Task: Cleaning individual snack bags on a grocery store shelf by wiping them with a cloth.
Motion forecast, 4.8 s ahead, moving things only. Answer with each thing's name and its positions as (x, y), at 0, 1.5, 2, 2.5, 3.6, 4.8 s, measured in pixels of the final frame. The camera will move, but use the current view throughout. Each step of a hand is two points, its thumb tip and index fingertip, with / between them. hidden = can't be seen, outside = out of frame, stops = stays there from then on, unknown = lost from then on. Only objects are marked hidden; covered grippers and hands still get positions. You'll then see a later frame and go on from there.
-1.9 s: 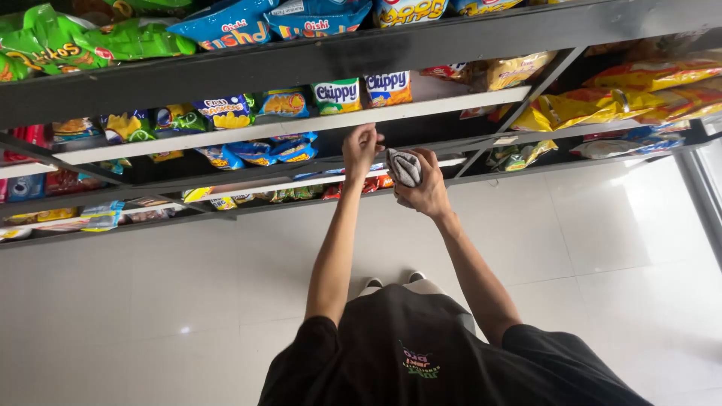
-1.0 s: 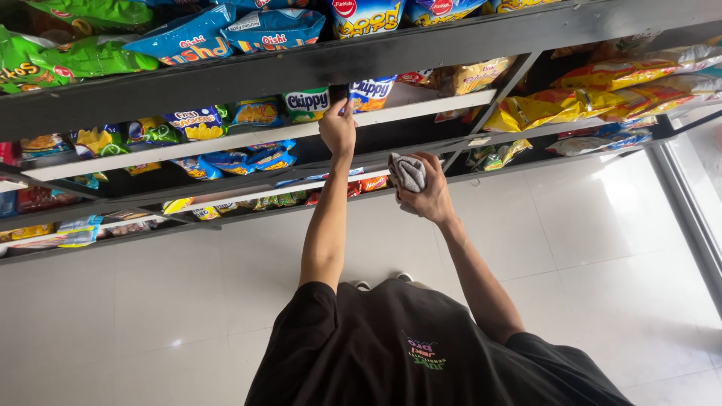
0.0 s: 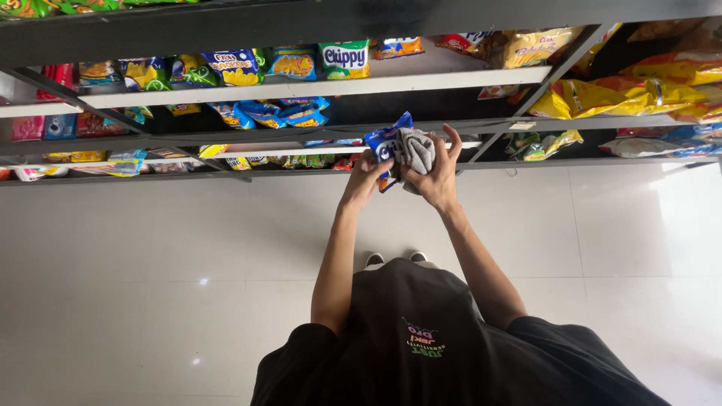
gray cloth: (416, 152) (390, 162) (410, 145) (446, 138) (430, 134) (441, 124)
left hand: (394, 161)/(388, 152) (403, 171)/(394, 141) (399, 170)/(390, 134) (404, 157)/(395, 139) (395, 163)/(392, 151) (389, 161)/(399, 152)
right hand: (399, 167)/(422, 137) (391, 175)/(387, 151) (410, 156)/(408, 133) (430, 153)/(442, 128) (420, 146)/(429, 121) (422, 130)/(428, 126)

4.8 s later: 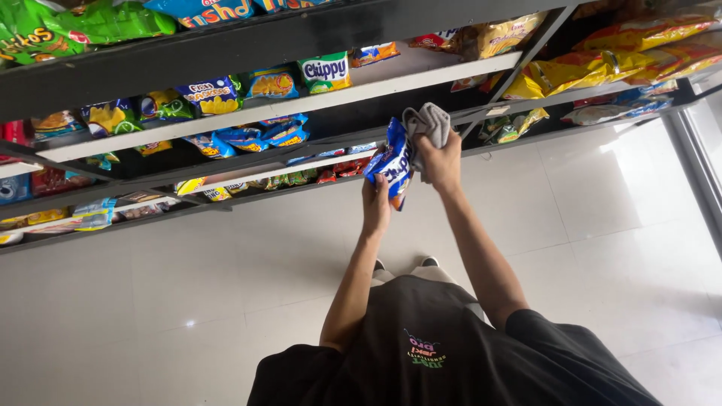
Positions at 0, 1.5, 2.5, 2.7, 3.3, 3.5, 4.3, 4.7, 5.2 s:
gray cloth: (428, 127) (442, 184) (399, 184) (391, 182) (465, 141) (443, 138) (416, 168) (451, 159) (409, 208)
blue Chippy snack bag: (390, 165) (408, 211) (405, 208) (401, 205) (394, 188) (388, 172) (364, 169) (395, 176) (389, 176)
left hand: (384, 171)/(391, 160) (402, 204)/(390, 185) (419, 216)/(405, 191) (416, 211)/(405, 191) (401, 202)/(389, 181) (386, 187)/(378, 167) (332, 179)/(353, 165) (372, 177)/(377, 167) (360, 170)/(400, 164)
right hand: (411, 136)/(415, 131) (430, 197)/(444, 167) (385, 208)/(387, 169) (383, 202)/(386, 171) (447, 151)/(456, 134) (432, 158)/(442, 127) (406, 202)/(407, 173) (442, 167)/(444, 152) (398, 238)/(397, 204)

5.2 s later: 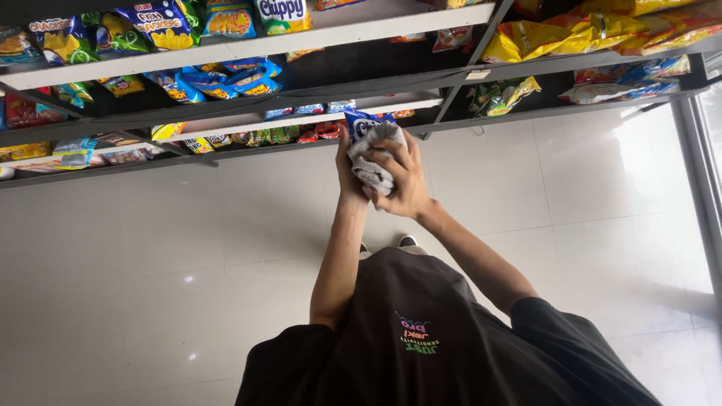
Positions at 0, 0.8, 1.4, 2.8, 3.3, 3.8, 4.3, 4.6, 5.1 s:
gray cloth: (376, 161) (413, 144) (389, 144) (415, 137) (425, 138) (411, 132) (397, 139) (392, 140) (403, 131)
blue Chippy snack bag: (367, 133) (351, 148) (356, 157) (372, 241) (406, 225) (397, 205) (383, 203) (379, 207) (396, 196)
left hand: (336, 123)/(379, 122) (354, 156)/(340, 136) (358, 153)/(343, 139) (366, 249)/(383, 166) (399, 230)/(404, 170) (396, 209)/(409, 145) (386, 207)/(393, 151) (377, 201)/(384, 141) (387, 198)/(393, 140)
right hand: (361, 191)/(363, 157) (416, 127)/(414, 133) (396, 144)/(420, 108) (430, 132)/(446, 102) (440, 123)/(459, 106) (406, 143)/(434, 109) (418, 137)/(406, 117) (403, 161)/(387, 132) (414, 144)/(395, 119)

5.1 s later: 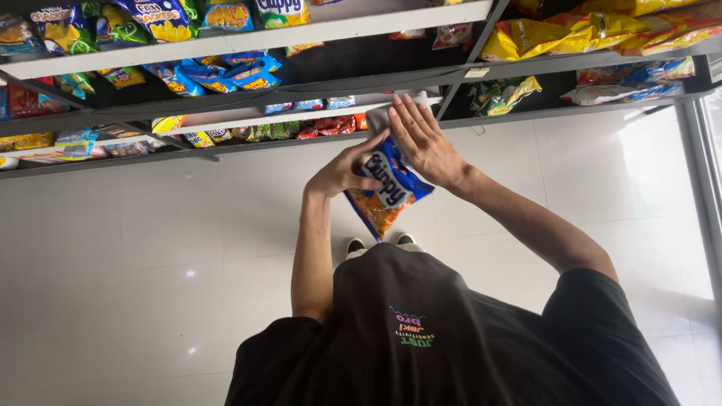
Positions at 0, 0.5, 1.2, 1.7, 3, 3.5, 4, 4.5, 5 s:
gray cloth: (397, 122) (426, 111) (404, 15) (401, 13) (362, 31) (356, 42) (376, 85) (349, 147) (339, 151)
blue Chippy snack bag: (386, 184) (351, 104) outside outside outside stops
green Chippy snack bag: (282, 11) (282, 11) (282, 11) (282, 11) outside (314, 37) (342, 84) (350, 99) (323, 172)
left hand: (381, 189)/(388, 131) (358, 114)/(331, 95) outside outside outside (316, 72)/(313, 71) (351, 108)/(343, 95) (363, 139)/(349, 118) (351, 171)/(344, 141)
right hand: (408, 136)/(389, 110) (414, 124)/(412, 93) (407, 25)/outside (399, 26)/outside (363, 47)/(351, 9) (352, 59)/(352, 14) (372, 108)/(368, 75) (349, 152)/(340, 129) (333, 167)/(323, 145)

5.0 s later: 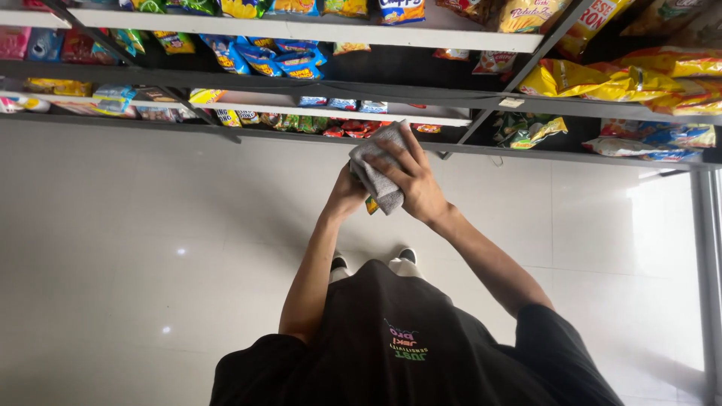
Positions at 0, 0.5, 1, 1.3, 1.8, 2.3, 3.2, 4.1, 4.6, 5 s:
gray cloth: (380, 167) (373, 174) (393, 159) (371, 170) (354, 175) (437, 109) (430, 118) (388, 157) (360, 171) (359, 153)
green Chippy snack bag: (367, 186) (357, 184) (364, 158) (358, 137) (349, 122) (348, 126) (350, 138) (352, 164) (341, 158) (346, 151)
left hand: (383, 187)/(384, 157) (355, 198)/(370, 175) (346, 145)/(370, 138) (329, 147)/(357, 139) (308, 136)/(337, 128) (304, 139)/(331, 115) (305, 137)/(328, 126) (344, 134)/(366, 140) (340, 135)/(346, 144) (344, 148)/(360, 138)
right hand: (371, 181)/(367, 158) (370, 189)/(363, 173) (385, 165)/(396, 135) (354, 183)/(363, 155) (342, 193)/(351, 161) (429, 116)/(444, 89) (415, 129)/(431, 102) (383, 166)/(391, 137) (349, 191)/(360, 150) (343, 173)/(356, 130)

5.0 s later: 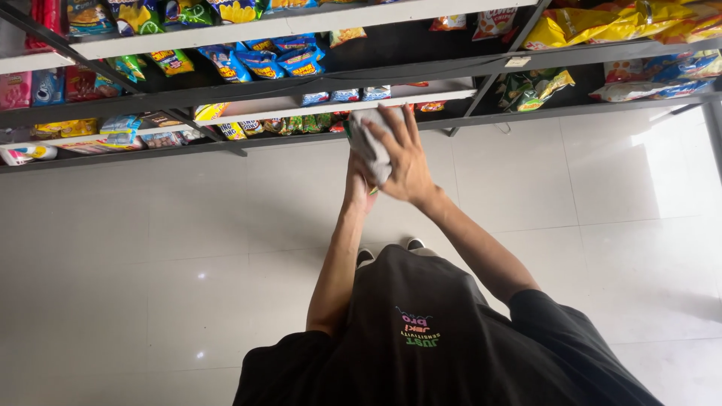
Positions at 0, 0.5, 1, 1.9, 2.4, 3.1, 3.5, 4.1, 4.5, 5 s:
gray cloth: (369, 144) (367, 143) (359, 148) (351, 173) (394, 125) (375, 127) (363, 157) (389, 138) (426, 152) (383, 164)
green Chippy snack bag: (354, 147) (343, 143) (344, 131) (340, 129) (354, 153) (362, 165) (345, 147) (382, 175) (387, 170) (364, 168)
left hand: (352, 143)/(365, 132) (336, 144)/(356, 130) (324, 145)/(343, 129) (310, 142)/(336, 125) (314, 150)/(337, 132) (340, 156)/(350, 141) (333, 157)/(347, 140) (366, 177)/(368, 128) (388, 166)/(380, 151) (384, 176)/(375, 161)
right hand: (357, 166)/(362, 122) (347, 166)/(348, 132) (343, 176)/(341, 141) (344, 209)/(332, 172) (389, 138)/(386, 107) (367, 146)/(363, 111) (353, 179)/(349, 150) (382, 141)/(381, 119) (418, 165)/(412, 138) (360, 186)/(367, 159)

